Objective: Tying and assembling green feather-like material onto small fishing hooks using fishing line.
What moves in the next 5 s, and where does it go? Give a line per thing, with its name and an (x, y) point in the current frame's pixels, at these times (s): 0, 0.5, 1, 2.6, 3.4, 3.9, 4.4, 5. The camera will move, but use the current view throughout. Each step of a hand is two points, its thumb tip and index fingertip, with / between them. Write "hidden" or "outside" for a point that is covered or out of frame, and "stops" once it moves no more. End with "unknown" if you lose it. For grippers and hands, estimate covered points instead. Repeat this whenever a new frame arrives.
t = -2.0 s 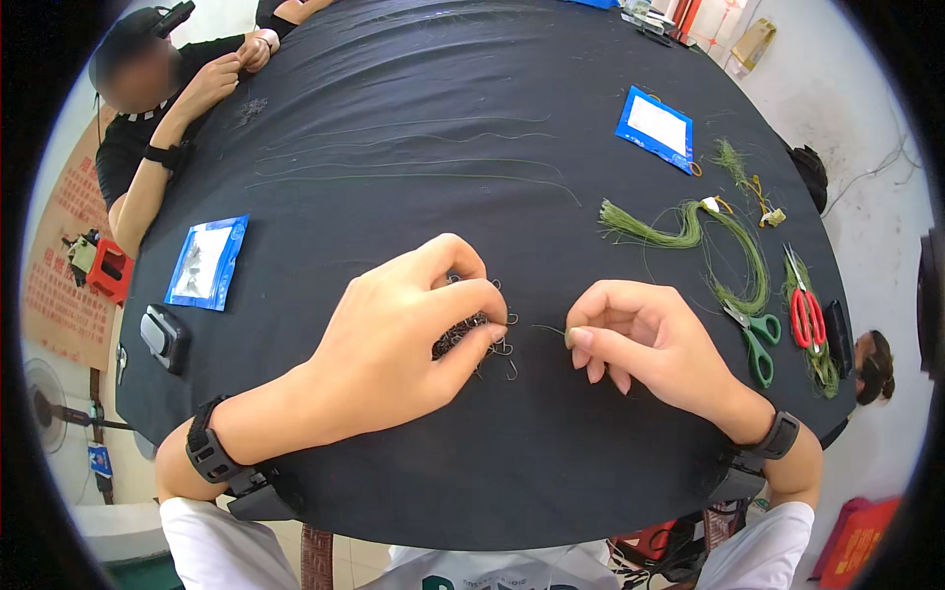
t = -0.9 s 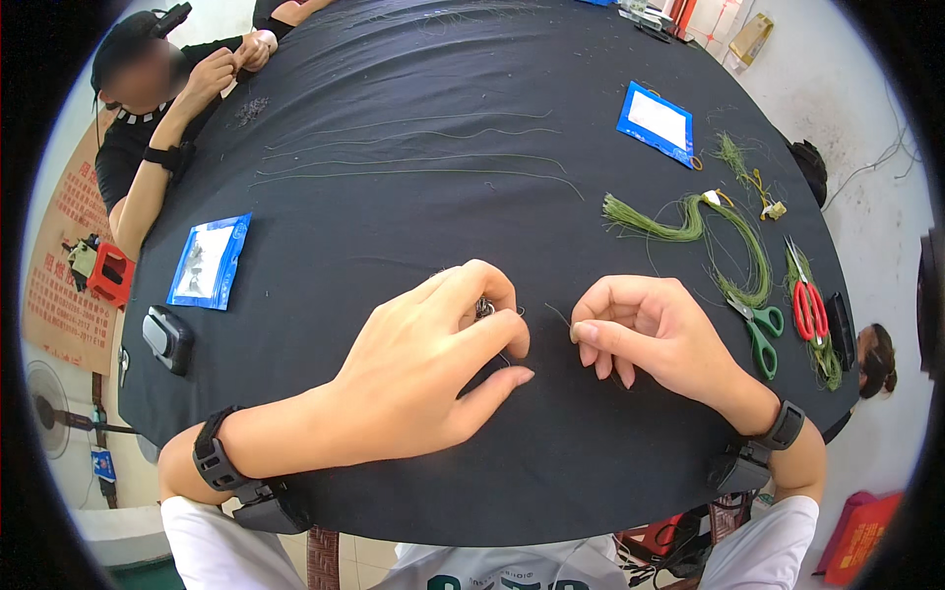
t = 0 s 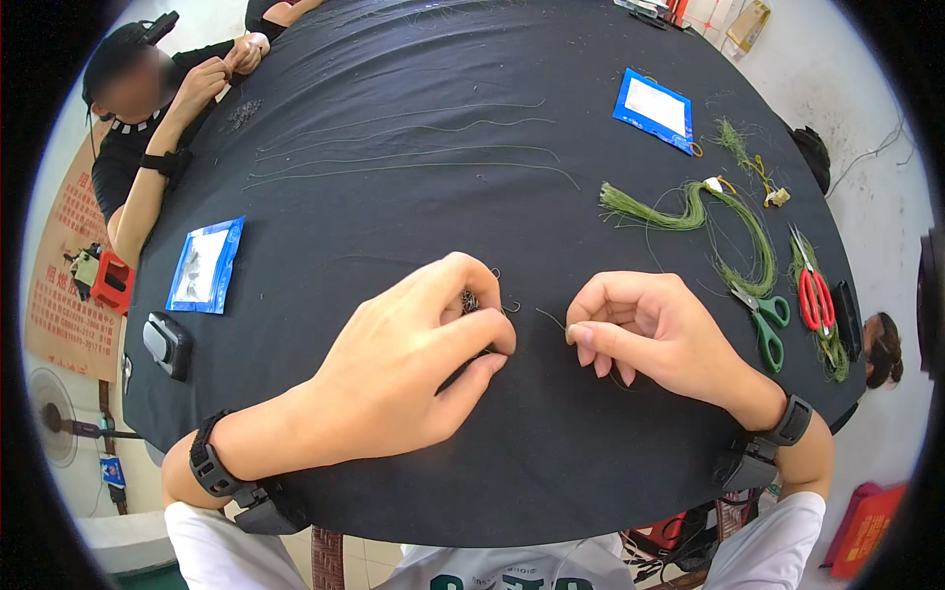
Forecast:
green fishing line strand: (555, 320) (557, 321) (545, 352) (548, 360) (549, 367) (544, 373) stops
small metal fishing hook: (521, 365) (526, 370) (537, 359) (541, 360) (542, 367) (543, 373) hidden hidden
left hand: (488, 367)/(496, 349) (503, 367)/(506, 355) (517, 353)/(520, 345) (516, 367)/(522, 355) (512, 371)/(520, 358) (512, 370)/(526, 358) (518, 375)/(534, 360) (521, 374)/(536, 364)
right hand: (578, 331)/(574, 339) (579, 342)/(572, 345) (561, 358)/(536, 354) (575, 360)/(568, 346) (571, 374)/(568, 375) (560, 368)/(549, 378) (563, 371)/(556, 379) (564, 370)/(557, 380)

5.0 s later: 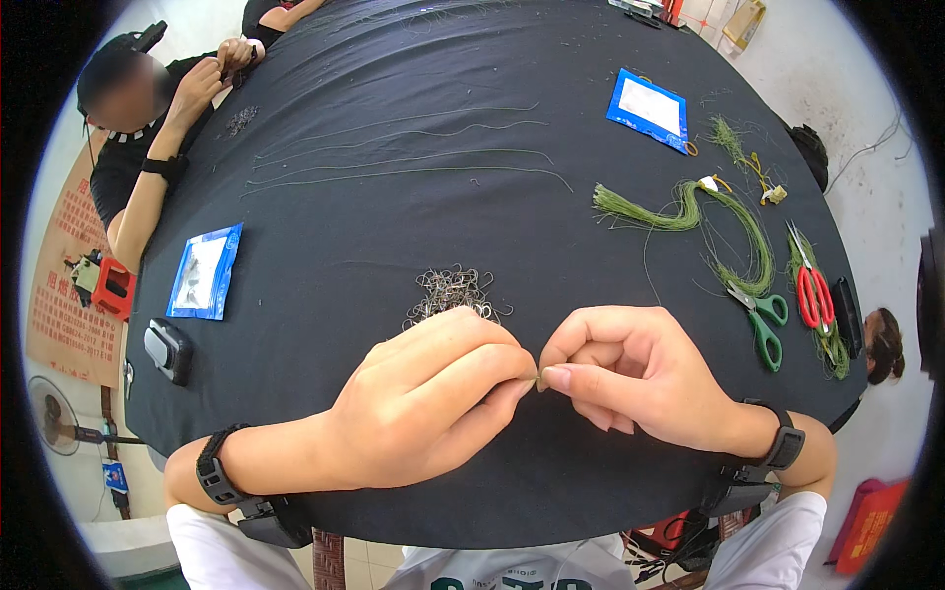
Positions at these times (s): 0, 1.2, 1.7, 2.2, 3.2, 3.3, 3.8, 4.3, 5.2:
green fishing line strand: (539, 381) (575, 188) (587, 166) (576, 317) (561, 363) (557, 369) (554, 375) (561, 361) (546, 348)
left hand: (512, 378)/(526, 369) (410, 222)/(432, 239) (366, 186)/(396, 198) (519, 356)/(543, 358) (530, 372)/(537, 370) (530, 374)/(538, 369) (538, 386)/(545, 380) (530, 376)/(537, 371) (519, 348)/(523, 343)
right hand: (555, 374)/(549, 384) (754, 177)/(747, 180) (768, 185)/(771, 190) (575, 401)/(555, 340) (585, 373)/(581, 346) (582, 372)/(580, 351) (597, 399)/(575, 359) (615, 362)/(589, 341) (577, 362)/(567, 348)

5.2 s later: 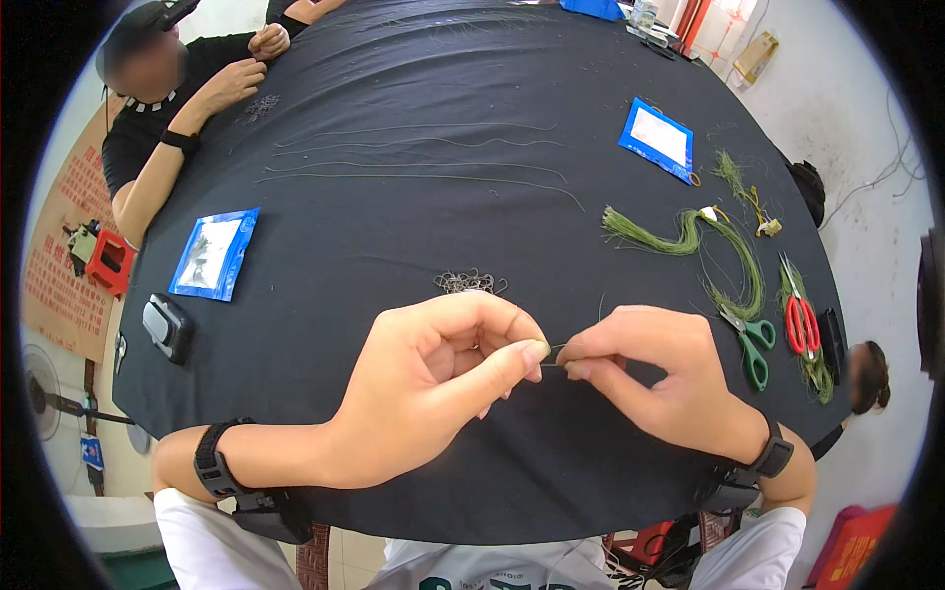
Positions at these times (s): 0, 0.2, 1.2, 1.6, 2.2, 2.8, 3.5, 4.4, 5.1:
green fishing line strand: (557, 351) (563, 347) (567, 363) (570, 394) (577, 403) (570, 393) stops
left hand: (535, 348)/(537, 345) (536, 348)/(539, 339) (522, 365)/(535, 353) (531, 388)/(549, 377) (540, 399)/(555, 388) (537, 400)/(555, 387) (526, 383)/(543, 371) (541, 406)/(562, 394) (528, 383)/(548, 377)
right hand: (582, 367)/(574, 354) (575, 383)/(569, 370) (561, 416)/(569, 388) (587, 407)/(586, 391) (584, 371)/(582, 357) (582, 374)/(576, 359) (586, 432)/(570, 408) (586, 373)/(584, 357) (580, 425)/(571, 412)

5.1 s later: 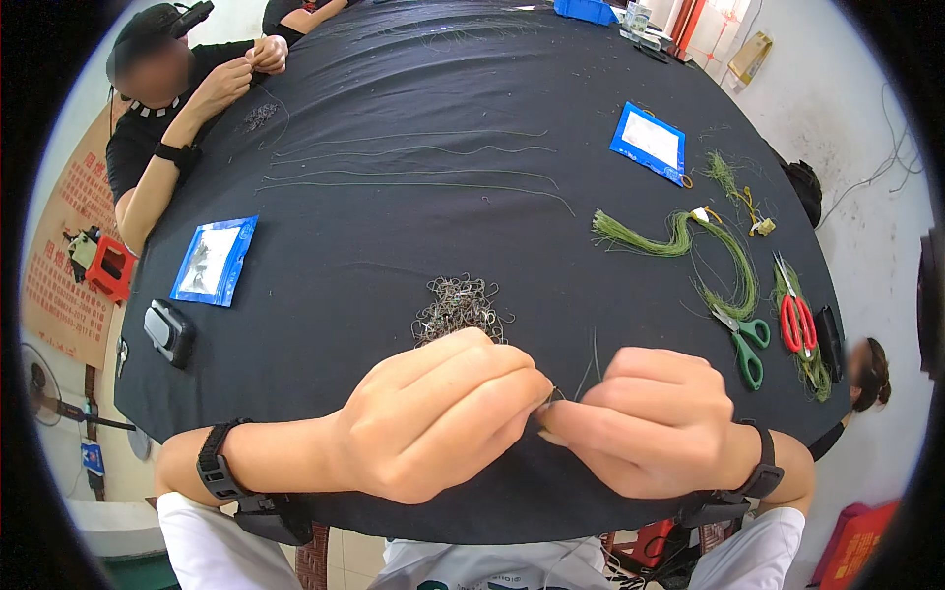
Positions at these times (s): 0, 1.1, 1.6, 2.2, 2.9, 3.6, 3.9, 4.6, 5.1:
green fishing line strand: (560, 392) (569, 396) (549, 385) (560, 405) (563, 402) (556, 394) (569, 433) (562, 413) (558, 421)
small metal fishing hook: hidden (561, 390) hidden hidden hidden hidden (566, 423) (565, 401) (561, 372)
left hand: (517, 382)/(536, 376) (525, 393)/(541, 382) (514, 384)/(531, 373) (529, 403)/(541, 397) (525, 398)/(534, 388) (524, 391)/(533, 381) (528, 416)/(540, 411) (525, 398)/(539, 389) (531, 389)/(544, 382)
right hand: (571, 424)/(560, 410) (579, 380)/(576, 367) (556, 416)/(557, 402) (592, 380)/(568, 373) (578, 426)/(575, 414) (575, 429)/(560, 412) (600, 416)/(585, 388) (607, 420)/(591, 387) (564, 391)/(551, 381)

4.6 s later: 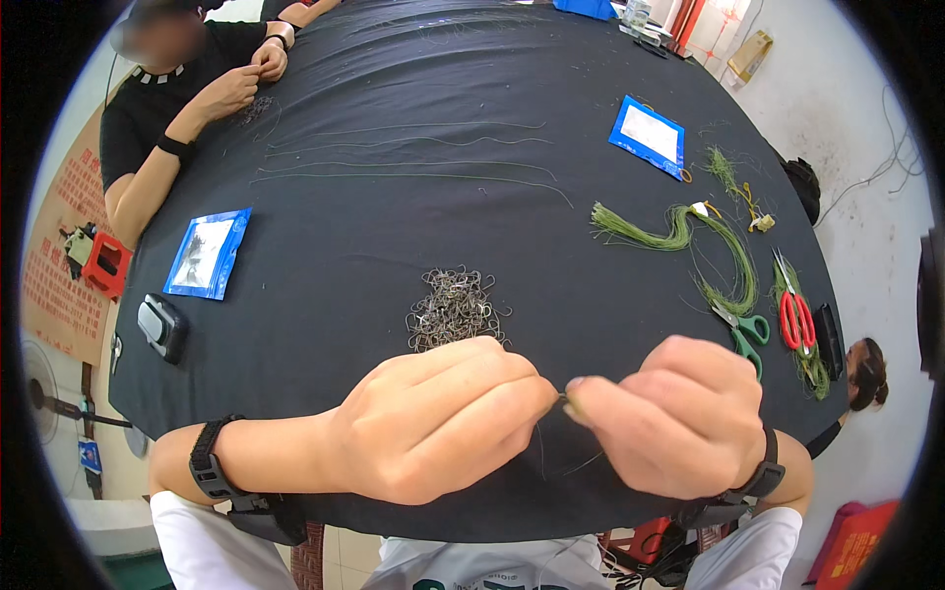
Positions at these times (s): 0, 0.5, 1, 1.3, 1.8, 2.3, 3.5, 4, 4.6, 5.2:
green fishing line strand: (558, 409) (554, 417) (565, 338) (554, 268) (553, 283) (558, 346) (564, 219) (553, 225) (583, 170) (632, 177)
small metal fishing hook: (561, 397) (558, 367) (553, 333) (534, 266) (519, 245) hidden hidden hidden hidden hidden
left hand: (520, 393)/(535, 384) (526, 384)/(540, 377) (517, 330)/(526, 326) (498, 248)/(520, 275) (478, 249)/(489, 239) (521, 338)/(539, 330) (534, 235)/(544, 205) (526, 218)/(525, 206) (520, 191)/(515, 188) (539, 222)/(536, 226)
right hand: (604, 416)/(588, 382) (560, 386)/(546, 376) (546, 354)/(529, 344) (553, 330)/(540, 315) (643, 280)/(598, 207) (578, 354)/(558, 335) (580, 221)/(556, 224) (569, 223)/(547, 220) (745, 108)/(689, 81) (803, 117)/(783, 98)

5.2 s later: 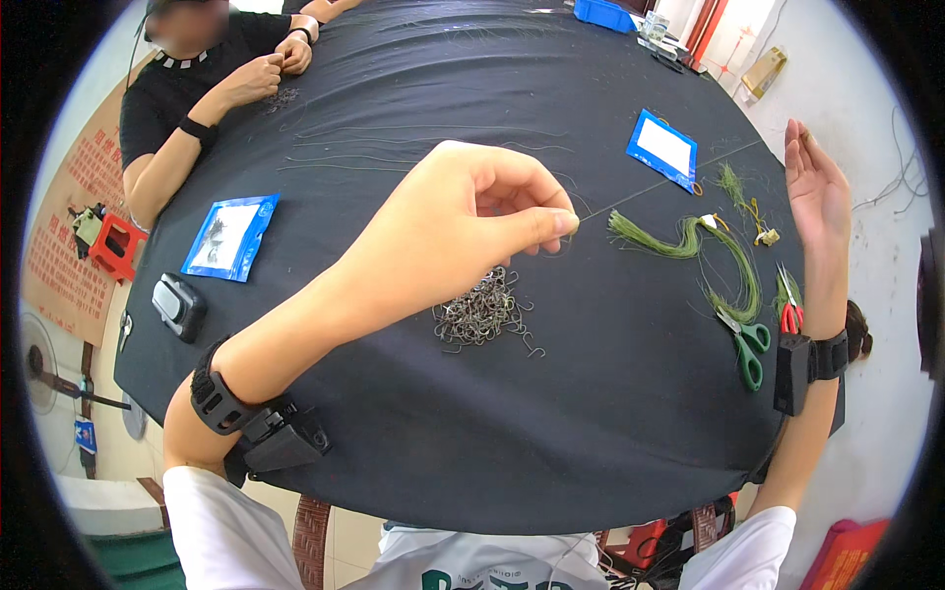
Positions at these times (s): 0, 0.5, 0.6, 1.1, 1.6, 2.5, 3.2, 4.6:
green fishing line strand: (650, 187) (660, 205) (659, 209) (578, 229) (604, 262) (600, 275) (604, 273) (420, 183)
left hand: (569, 222)/(565, 227) (576, 239)/(569, 245) (575, 246)/(567, 249) (546, 226)/(539, 223) (566, 255)/(581, 240) (555, 261)/(582, 248) (572, 277)/(585, 260) (268, 183)/(261, 182)
right hand: (810, 138)/(792, 119) (819, 153)/(808, 142) (820, 156)/(809, 146) (765, 143)/(750, 134) (620, 258)/(597, 262) (616, 278)/(587, 274) (609, 277)/(605, 273) (588, 205)/(587, 208)

